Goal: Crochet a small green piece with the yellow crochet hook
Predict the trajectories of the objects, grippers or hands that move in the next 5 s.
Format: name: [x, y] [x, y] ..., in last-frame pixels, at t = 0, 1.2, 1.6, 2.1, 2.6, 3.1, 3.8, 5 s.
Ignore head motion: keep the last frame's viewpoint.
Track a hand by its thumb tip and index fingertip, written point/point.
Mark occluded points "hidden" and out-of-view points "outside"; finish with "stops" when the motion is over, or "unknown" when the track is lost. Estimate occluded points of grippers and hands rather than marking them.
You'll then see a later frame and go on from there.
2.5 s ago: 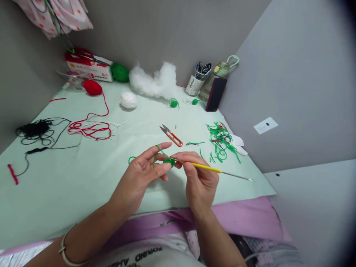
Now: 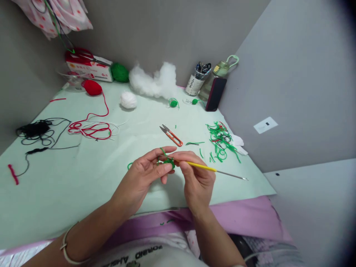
yellow crochet hook: [202, 167] [187, 197] [205, 168] [203, 167] [211, 166] [193, 195] [211, 162] [208, 165]
small green crochet piece: [169, 163] [167, 170] [167, 161] [171, 165] [163, 164] [166, 165] [163, 159] [167, 167]
left hand: [174, 161]/[176, 149] [170, 158]/[173, 149] [174, 162]/[173, 147] [175, 162]/[175, 147] [167, 165]/[169, 149] [167, 158]/[171, 149] [166, 157]/[170, 149] [170, 166]/[174, 149]
right hand: [183, 160]/[175, 159] [174, 172]/[164, 168] [179, 162]/[172, 160] [185, 162]/[177, 161] [193, 162]/[181, 162] [177, 171]/[168, 166] [195, 158]/[185, 157] [187, 159]/[176, 160]

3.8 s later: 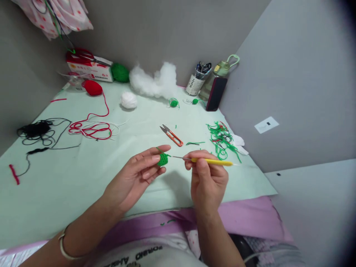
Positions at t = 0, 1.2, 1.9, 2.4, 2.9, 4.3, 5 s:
yellow crochet hook: [211, 162] [209, 165] [132, 121] [135, 119] [130, 109] [141, 118] [142, 105]
small green crochet piece: [163, 159] [167, 167] [125, 135] hidden hidden [107, 118] [124, 111]
left hand: [166, 157]/[170, 149] [171, 166]/[174, 149] [129, 122]/[137, 119] unknown
right hand: [195, 158]/[186, 157] [188, 159]/[176, 160] [111, 125]/[124, 134] [112, 122]/[126, 133] [121, 118]/[126, 126] [124, 116]/[129, 121] [132, 102]/[128, 112]

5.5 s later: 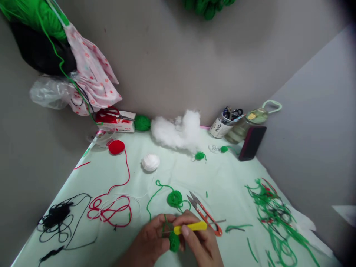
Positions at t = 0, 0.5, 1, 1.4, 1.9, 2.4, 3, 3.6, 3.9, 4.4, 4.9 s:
yellow crochet hook: [192, 227] outside hidden hidden hidden hidden hidden outside hidden outside outside
small green crochet piece: [175, 241] outside hidden hidden outside outside outside outside outside outside outside
left hand: [169, 242]/[176, 224] outside/[199, 265] unknown
right hand: [182, 227]/[172, 230] outside unknown

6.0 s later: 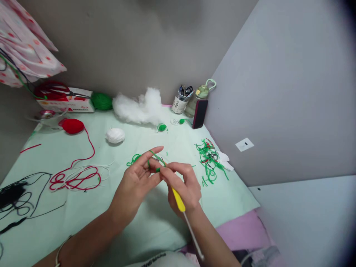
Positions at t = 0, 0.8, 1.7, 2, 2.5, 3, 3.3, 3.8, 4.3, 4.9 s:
yellow crochet hook: [179, 201] [204, 176] [205, 166] [203, 170] [202, 162] [178, 202] [201, 170] [201, 169] [203, 167] [196, 169]
left hand: [166, 167]/[163, 148] [163, 163]/[164, 154] [162, 163]/[164, 161] [167, 166]/[168, 157] [166, 166]/[163, 148] [167, 168]/[163, 150] [167, 167]/[167, 152] [164, 164]/[166, 153] [165, 169]/[166, 155] [168, 167]/[167, 151]
right hand: [171, 175]/[160, 171] [185, 170]/[175, 166] [191, 163]/[181, 164] [187, 165]/[176, 165] [190, 161]/[179, 165] [168, 178]/[159, 172] [183, 167]/[173, 167] [183, 165]/[174, 166] [186, 166]/[176, 168] [178, 166]/[170, 166]

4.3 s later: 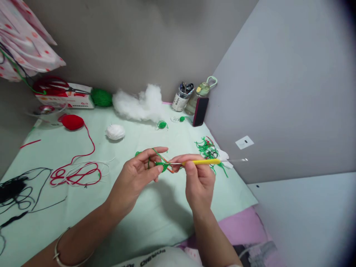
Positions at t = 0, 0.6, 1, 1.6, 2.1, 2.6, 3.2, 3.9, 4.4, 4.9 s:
yellow crochet hook: [204, 162] [196, 164] [204, 165] [197, 179] [197, 170] [194, 167] [199, 179] [180, 190] [199, 159] [202, 172]
right hand: [186, 161]/[176, 162] [179, 161]/[170, 161] [184, 162]/[174, 160] [175, 169]/[166, 164] [175, 164]/[167, 163] [179, 161]/[171, 161] [177, 171]/[168, 165] [170, 167]/[161, 162] [183, 158]/[174, 158] [183, 168]/[172, 166]

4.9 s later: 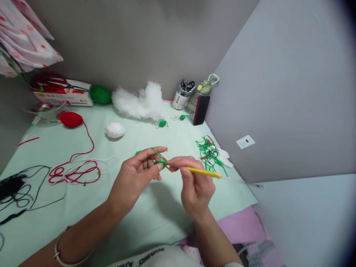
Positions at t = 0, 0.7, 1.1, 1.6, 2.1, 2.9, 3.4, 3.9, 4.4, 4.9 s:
yellow crochet hook: [202, 172] [197, 168] [209, 168] [203, 160] [204, 175] [195, 183] [201, 160] [192, 176] [183, 184] [197, 165]
right hand: [183, 167]/[172, 165] [178, 162]/[170, 162] [184, 163]/[176, 160] [186, 160]/[176, 161] [181, 169]/[173, 163] [178, 169]/[168, 165] [186, 160]/[177, 162] [172, 166]/[163, 163] [172, 164]/[165, 160] [181, 159]/[173, 159]

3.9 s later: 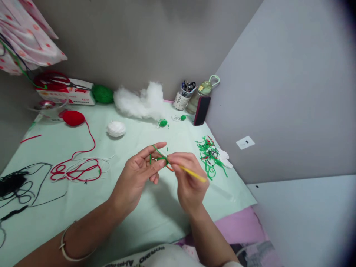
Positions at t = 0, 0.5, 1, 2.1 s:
yellow crochet hook: [193, 174] [184, 181] [198, 163] [205, 158]
small green crochet piece: [162, 159] [164, 168] [165, 165] [163, 163]
right hand: [173, 164]/[165, 161] [174, 163]/[167, 158] [182, 157]/[174, 158] [191, 157]/[181, 159]

